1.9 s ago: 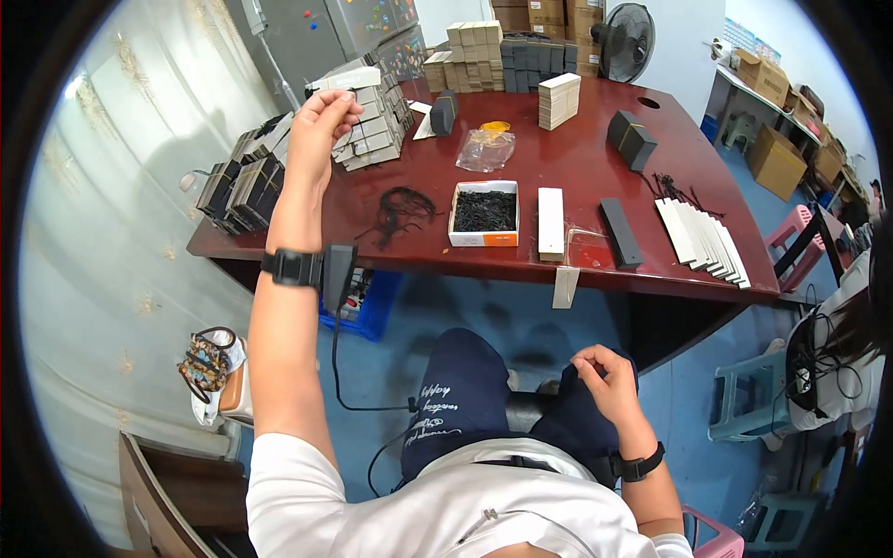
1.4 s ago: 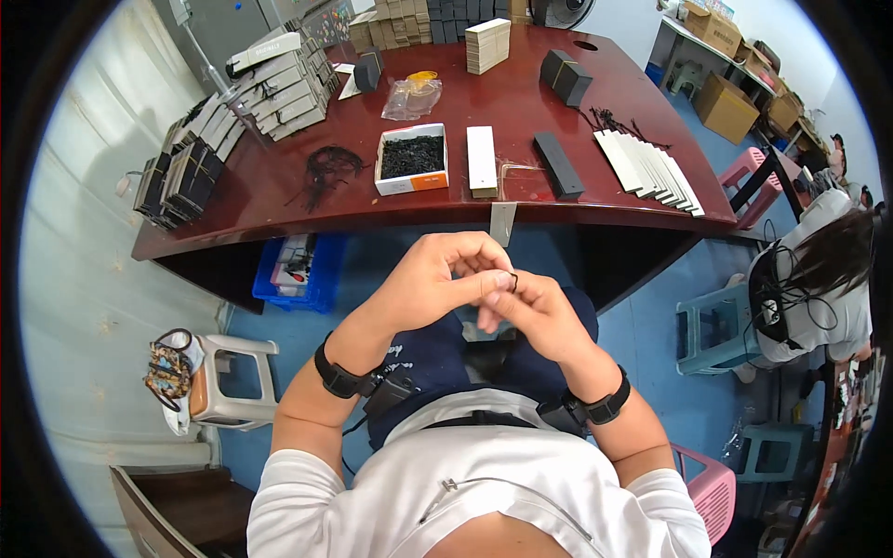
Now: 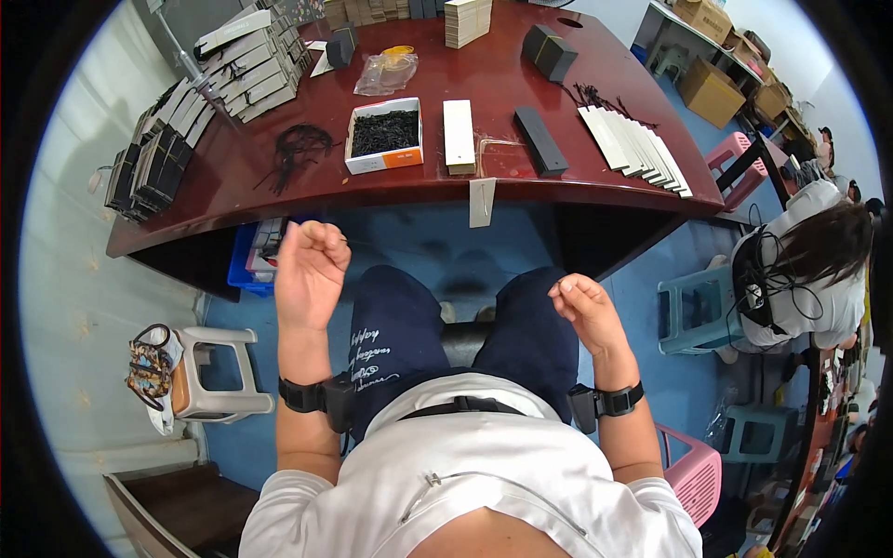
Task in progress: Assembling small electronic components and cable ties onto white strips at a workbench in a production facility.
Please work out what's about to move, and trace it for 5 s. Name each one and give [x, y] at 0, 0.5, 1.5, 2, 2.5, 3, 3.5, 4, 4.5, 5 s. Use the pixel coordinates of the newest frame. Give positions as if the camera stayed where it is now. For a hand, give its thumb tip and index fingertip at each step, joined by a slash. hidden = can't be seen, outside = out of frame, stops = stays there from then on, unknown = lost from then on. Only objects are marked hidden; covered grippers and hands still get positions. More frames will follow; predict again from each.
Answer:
black cord: [453, 268] [484, 297] [485, 290] [480, 288] [484, 284] [486, 284] [483, 290] [493, 301] [492, 299] [485, 295]
left hand: [306, 224]/[323, 238] [467, 296]/[459, 240] [478, 293]/[480, 292] [471, 286]/[479, 284] [475, 286]/[486, 280] [477, 291]/[486, 287] [478, 292]/[482, 293] [456, 336]/[460, 325] [488, 304]/[491, 294] [479, 294]/[477, 287]
right hand: [564, 279]/[554, 291] [514, 286]/[512, 284] [493, 296]/[487, 263] [496, 292]/[498, 290] [492, 282]/[490, 292] [489, 287]/[496, 300] [490, 290]/[485, 277] [514, 278]/[503, 270] [498, 296]/[483, 261] [492, 296]/[488, 291]

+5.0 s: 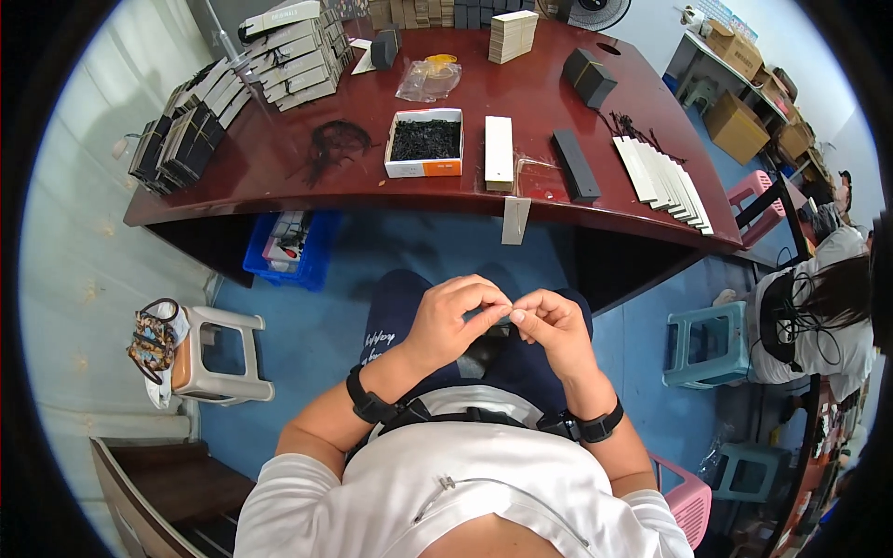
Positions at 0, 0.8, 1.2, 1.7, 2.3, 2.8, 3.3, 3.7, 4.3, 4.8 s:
black cord: [509, 311] [511, 307] [515, 314] [514, 315] [509, 316] [513, 318] [535, 293] [533, 292] [531, 295] [526, 300]
small black cord fastener: hidden hidden hidden hidden hidden hidden [497, 297] [518, 305] [527, 300] [522, 299]
left hand: [504, 310]/[503, 303] [500, 300]/[500, 295] [431, 145]/[429, 140] [428, 143]/[427, 140] [427, 138]/[425, 134] [427, 133]/[426, 127] [492, 295]/[503, 289] [513, 304]/[517, 298] [520, 298]/[519, 295] [514, 305]/[509, 301]
right hand: [516, 313]/[512, 308] [517, 310]/[518, 308] [516, 314]/[518, 313] [519, 318]/[520, 316] [517, 319]/[518, 319] [520, 318]/[522, 315] [540, 295]/[540, 294] [539, 297]/[538, 294] [538, 298]/[537, 296] [531, 305]/[533, 306]

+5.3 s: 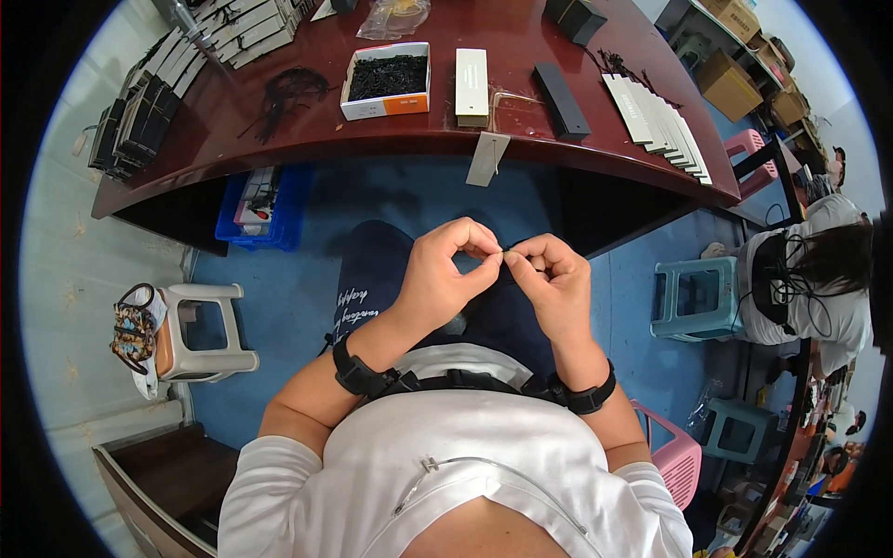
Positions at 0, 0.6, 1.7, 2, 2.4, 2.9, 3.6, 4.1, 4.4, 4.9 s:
black cord: [505, 254] [507, 251] [498, 257] [498, 262] [487, 260] [491, 262] [491, 251] [473, 240] [471, 238] [473, 220]
small black cord fastener: [504, 254] [507, 251] [501, 255] hidden hidden hidden [500, 267] [493, 259] [491, 259] [484, 239]
left hand: [496, 258]/[491, 255] [498, 261]/[493, 254] [488, 251]/[504, 243] [490, 259]/[501, 256] [484, 247]/[492, 247] [500, 278]/[503, 277] [494, 271]/[492, 264] [484, 259]/[464, 250] [483, 260]/[461, 251] [481, 244]/[470, 242]
right hand: [510, 259]/[514, 260] [512, 255]/[514, 255] [507, 268]/[503, 264] [501, 272]/[496, 267] [495, 272]/[497, 271] [493, 264]/[503, 259] [511, 275]/[515, 268] [502, 271]/[507, 255] [494, 271]/[498, 262] [495, 241]/[487, 246]

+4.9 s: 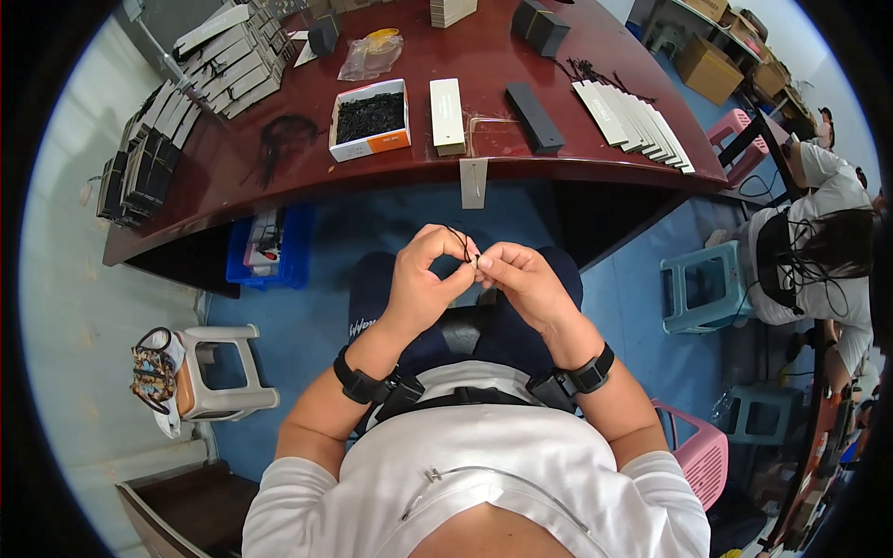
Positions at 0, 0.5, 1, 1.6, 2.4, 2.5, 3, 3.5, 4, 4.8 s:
black cord: [462, 243] [456, 250] [464, 273] [480, 258] [479, 238] [479, 239] [487, 254] [486, 225] [497, 259] [480, 277]
white paper tag: [473, 183] [473, 183] [473, 183] [473, 183] [481, 196] [481, 200] [494, 271] [494, 256] [479, 313] [509, 323]
small black cord fastener: [474, 259] hidden hidden hidden hidden hidden [493, 274] [494, 240] [492, 260] [489, 289]
left hand: [473, 264]/[461, 263] [463, 260]/[449, 256] [445, 247]/[453, 255] [445, 207]/[451, 217] [463, 187]/[461, 176] [464, 188]/[461, 179] [472, 211]/[476, 221] [458, 167]/[471, 176] [491, 255]/[511, 246] [462, 245]/[474, 242]
right hand: [485, 260]/[478, 265] [493, 260]/[493, 259] [510, 275]/[512, 278] [518, 271]/[521, 274] [509, 289]/[510, 291] [509, 290]/[510, 291] [509, 294]/[510, 296] [516, 261]/[517, 264] [526, 264]/[529, 262] [498, 311]/[494, 307]

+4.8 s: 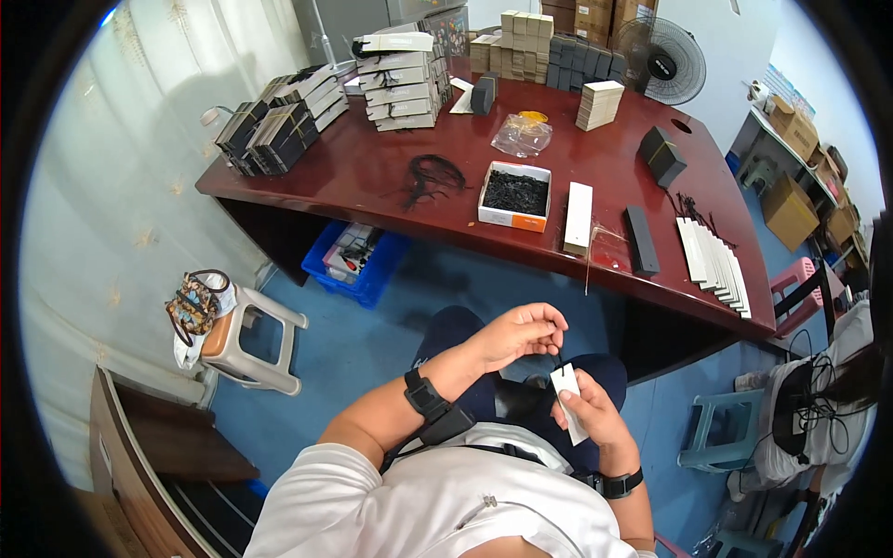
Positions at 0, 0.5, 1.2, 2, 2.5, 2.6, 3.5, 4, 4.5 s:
black cord: [560, 359] [543, 335] [668, 219] [662, 208] stops
white paper tag: [569, 403] [570, 397] [700, 235] [683, 242] stops
small black cord fastener: [562, 371] [558, 364] [689, 191] hidden hidden hidden hidden hidden hidden
white paper tag: [578, 215] [578, 215] [578, 215] [578, 215] [578, 215] [578, 215] [579, 215] [509, 255] [563, 317]
black paper tag: [642, 239] [642, 239] [642, 239] [642, 239] [642, 239] [641, 235] [650, 344] [566, 321] hidden
left hand: [555, 328]/[565, 329] [525, 297]/[534, 295] [520, 349]/[529, 351] [513, 334]/[521, 334] [582, 255]/[593, 234] [578, 252]/[592, 232] [581, 215]/[589, 208] [492, 232]/[495, 227] [568, 308]/[576, 298]
right hand: [564, 391]/[560, 387] [569, 396]/[561, 393] [704, 240]/[703, 229] [682, 241]/[695, 237] [641, 258]/[660, 267] [643, 257]/[660, 267] [663, 353]/[670, 355] [581, 312]/[583, 309] [588, 280]/[591, 283]

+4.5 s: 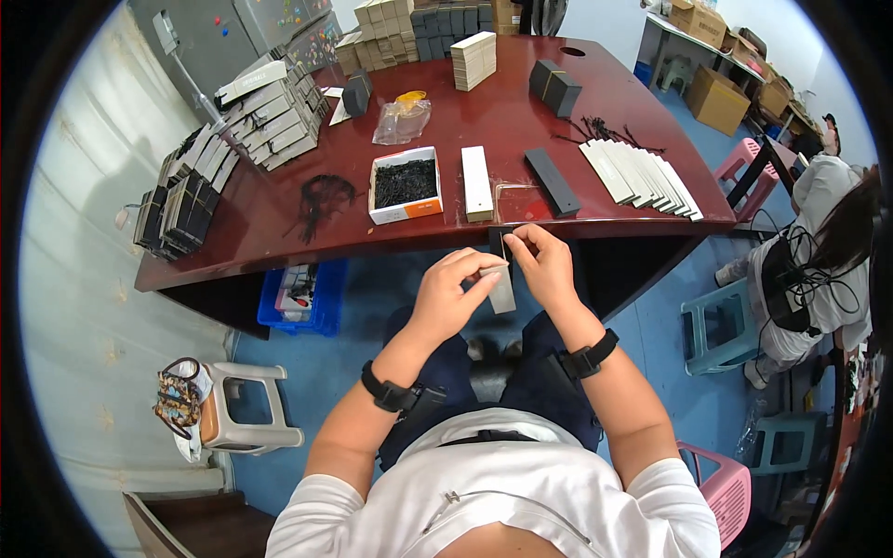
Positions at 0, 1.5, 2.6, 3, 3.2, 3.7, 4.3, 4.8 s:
white paper tag: [498, 286] [499, 244] stops
black cord: hidden hidden hidden hidden hidden [300, 220] [301, 199] [288, 149]
left hand: [494, 278]/[499, 265] [327, 142]/[323, 133] [285, 137]/[282, 128] [278, 134]/[275, 130] [293, 154]/[289, 153] [280, 236]/[276, 233] [273, 200]/[269, 199] [245, 102]/[256, 88]

